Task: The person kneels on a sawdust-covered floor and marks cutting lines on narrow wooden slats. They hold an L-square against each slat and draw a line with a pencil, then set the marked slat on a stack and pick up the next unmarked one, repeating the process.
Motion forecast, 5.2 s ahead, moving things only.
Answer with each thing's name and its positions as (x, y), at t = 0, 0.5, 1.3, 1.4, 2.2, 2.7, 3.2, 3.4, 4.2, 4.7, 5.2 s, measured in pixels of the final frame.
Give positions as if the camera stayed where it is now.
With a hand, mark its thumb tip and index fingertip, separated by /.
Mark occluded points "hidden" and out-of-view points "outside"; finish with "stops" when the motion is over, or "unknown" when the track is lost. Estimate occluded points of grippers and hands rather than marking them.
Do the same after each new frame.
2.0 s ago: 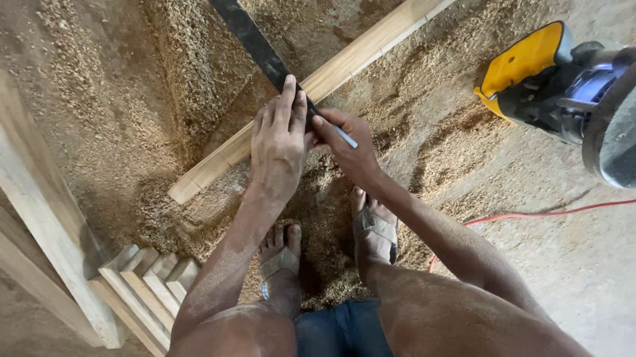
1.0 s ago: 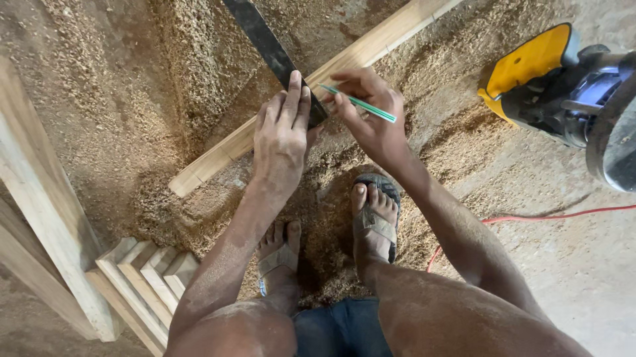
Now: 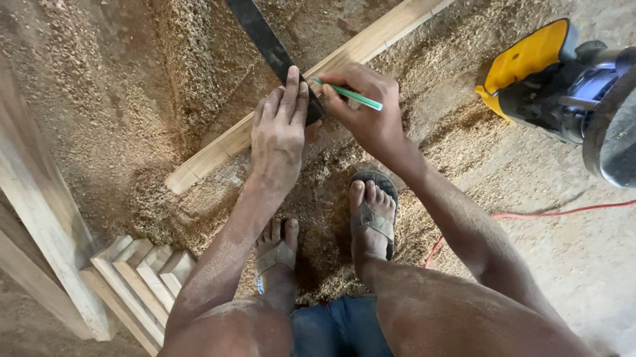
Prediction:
black metal L-square: (276, 55) (278, 56) (294, 39) (304, 35) (319, 32) (318, 28) (317, 27) (318, 29) (312, 31) stops
green and pale blue pencil: (348, 94) (345, 100) (362, 118) (371, 114) (381, 106) (411, 93) (391, 68) (390, 70) (435, 96) (463, 18) (429, 37)
short wooden slat with pencil marks: (308, 84) (304, 88) (319, 81) (319, 81) (312, 88) (315, 83) (314, 83) (313, 84) (313, 88) (312, 86) (280, 102)
left hand: (313, 126)/(300, 85) (311, 126)/(300, 84) (331, 113)/(322, 70) (336, 110)/(329, 64) (345, 105)/(341, 55) (351, 103)/(341, 55) (349, 102)/(340, 56) (350, 101)/(342, 55) (351, 107)/(336, 61) stops
right hand: (327, 83)/(326, 78) (326, 94)/(327, 91) (333, 103)/(325, 106) (340, 97)/(333, 100) (351, 90)/(342, 93) (396, 68)/(393, 66) (368, 56)/(366, 52) (366, 58)/(365, 56) (411, 64)/(401, 53) outside (385, 22)/outside

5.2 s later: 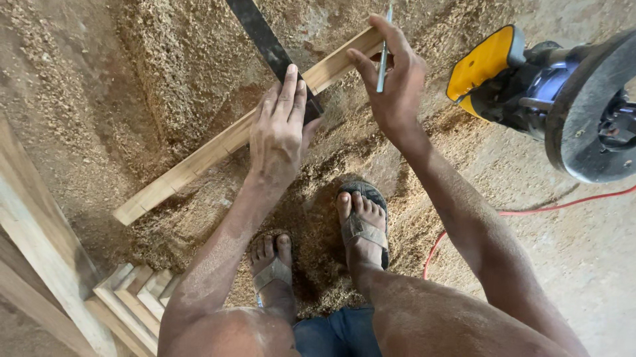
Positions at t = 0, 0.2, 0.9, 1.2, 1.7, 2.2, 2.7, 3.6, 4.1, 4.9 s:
black metal L-square: (274, 55) (274, 56) (276, 53) (277, 52) (280, 55) (280, 54) (276, 46) (287, 40) (309, 24) (310, 27)
green and pale blue pencil: (385, 52) (383, 53) (383, 53) (392, 99) (350, 98) (346, 92) (347, 94) (389, 74) (391, 78) (392, 81)
short wooden slat with pencil marks: (253, 125) (253, 125) (254, 125) (253, 124) (252, 126) (252, 126) (249, 129) (237, 130) stops
left hand: (323, 119)/(301, 82) (318, 122)/(301, 86) (322, 118)/(303, 82) (325, 119)/(301, 81) (322, 118)/(303, 82) (315, 107)/(303, 77) (321, 115)/(302, 77) (329, 120)/(314, 77) (345, 107)/(336, 61) (342, 108)/(334, 62)
right hand: (341, 42)/(369, 4) (340, 44)/(370, 2) (336, 38)/outside (375, 56)/(362, 47) (331, 86)/(332, 85) (322, 83)/(325, 82) (321, 87)/(323, 88) (356, 45)/(370, 17) stops

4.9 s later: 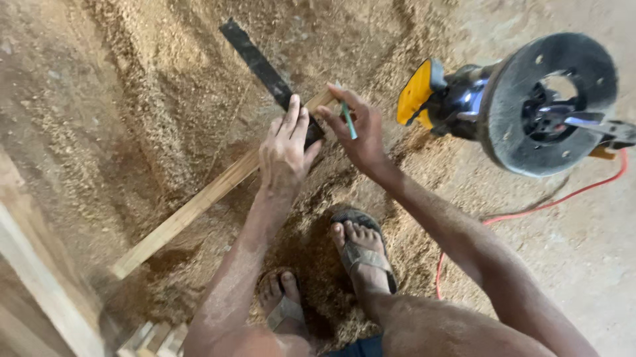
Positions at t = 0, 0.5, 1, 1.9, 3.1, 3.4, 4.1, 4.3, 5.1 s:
black metal L-square: (276, 85) (278, 89) (282, 90) (283, 91) (279, 92) (302, 112) (360, 161) (385, 138) (204, 245)
green and pale blue pencil: (347, 116) (347, 117) (351, 122) (339, 121) (381, 163) (385, 167) hidden hidden hidden
short wooden slat with pencil marks: (227, 181) (231, 180) (230, 182) (231, 182) (229, 180) (227, 177) (181, 218) (193, 199) outside
left hand: (318, 145)/(302, 109) (319, 147)/(302, 111) (321, 145)/(303, 111) (321, 147)/(305, 114) (317, 145)/(302, 125) (297, 147)/(290, 136) (189, 210)/(130, 183) (189, 191)/(168, 186) outside
right hand: (307, 95)/(318, 69) (302, 95)/(318, 66) (322, 97)/(320, 98) (299, 100)/(299, 100) (355, 136)/(344, 130) (358, 139)/(350, 131) (360, 194)/(359, 179) (385, 185)/(382, 169) (313, 130)/(282, 103)

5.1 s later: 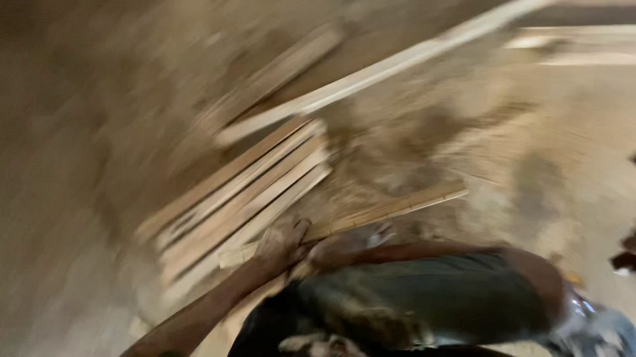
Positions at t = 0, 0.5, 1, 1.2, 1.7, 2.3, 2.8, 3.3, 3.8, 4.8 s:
black metal L-square: (531, 204) (526, 137) (593, 197) (576, 236) (572, 266) (559, 276) (553, 281) (488, 186) (432, 135) (543, 237)
green and pale blue pencil: hidden (583, 191) (628, 256) hidden hidden hidden (570, 322) hidden hidden hidden
short wooden slat with pencil marks: (346, 222) (251, 244) (319, 204) stops
long pale wooden slat: (402, 61) (402, 61) (402, 61) (402, 61) (402, 61) (427, 49) (424, 46) (452, 84) (437, 124) (580, 202)
left hand: (311, 247)/(303, 231) (253, 260)/(232, 230) (264, 145)/(256, 119) (255, 90)/(222, 57) (249, 99)/(255, 80) (316, 106)/(306, 79) (348, 89)/(332, 80) (303, 138)/(283, 143) (305, 225)/(287, 205) (500, 162)/(489, 161)
right hand: (622, 243)/(613, 229) (530, 165)/(519, 166) (587, 217)/(576, 221) (572, 243)/(566, 248) (559, 266)/(554, 269) (566, 278)/(560, 277) (544, 298)/(540, 290) (476, 178)/(464, 184) (458, 107)/(432, 103) (544, 238)/(529, 233)

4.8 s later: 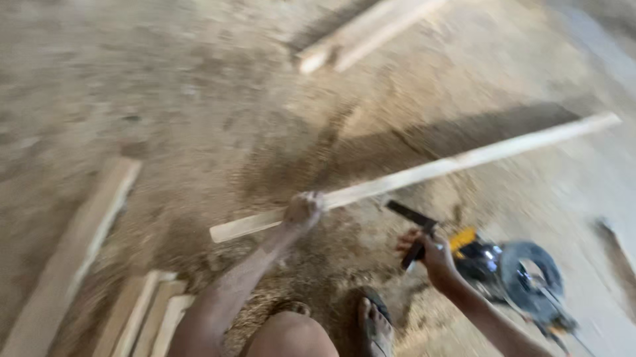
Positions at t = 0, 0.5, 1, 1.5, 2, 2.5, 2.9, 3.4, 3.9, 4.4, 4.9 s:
black metal L-square: (419, 222) (369, 231) (239, 234) (232, 230) stops
green and pale blue pencil: hidden (415, 280) (251, 288) (240, 275) (249, 275) (253, 277) (255, 275) (262, 281) (270, 261) (271, 255) (269, 255)
long pale wooden slat: (422, 173) (394, 188) (323, 216) (296, 227) (295, 230) (292, 231) (291, 232) (297, 229) (311, 224) stops
left hand: (334, 193)/(327, 196) (254, 230)/(241, 208) (229, 289)/(235, 241) (220, 286)/(240, 237) (228, 274)/(243, 232) (234, 274)/(233, 229) (234, 273)/(236, 231) (239, 272)/(239, 232) stops
right hand: (419, 224)/(409, 225) (391, 259)/(369, 262) (234, 266)/(223, 266) (222, 252)/(211, 261) (237, 252)/(227, 258) (241, 254)/(232, 260) (242, 253)/(233, 259) (255, 256)/(240, 262) (260, 251)/(260, 244) stops

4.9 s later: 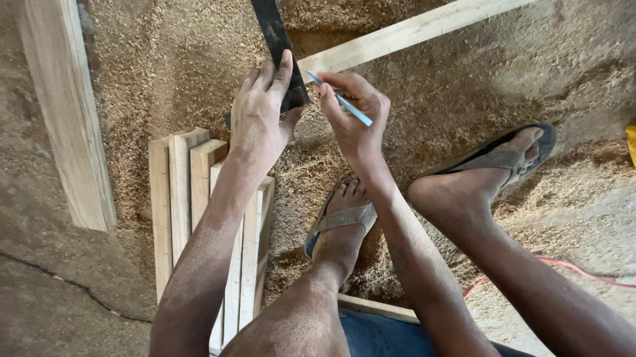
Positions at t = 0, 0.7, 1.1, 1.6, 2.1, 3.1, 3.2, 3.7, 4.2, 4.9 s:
green and pale blue pencil: (341, 99) (334, 94) (364, 148) (431, 84) (375, 112) (347, 95) (346, 95) (336, 90) (338, 91) (378, 137)
long pale wooden slat: (412, 31) (401, 35) (410, 32) (412, 32) (412, 31) (417, 30) (415, 31) (402, 35) (394, 38) (404, 35)
right hand: (322, 85)/(321, 71) (317, 83)/(314, 74) (349, 136)/(345, 127) (425, 63)/(422, 47) (356, 87)/(357, 70) (326, 87)/(326, 74) (324, 86)/(324, 73) (314, 81)/(315, 66) (312, 80)/(314, 69) (361, 127)/(357, 116)

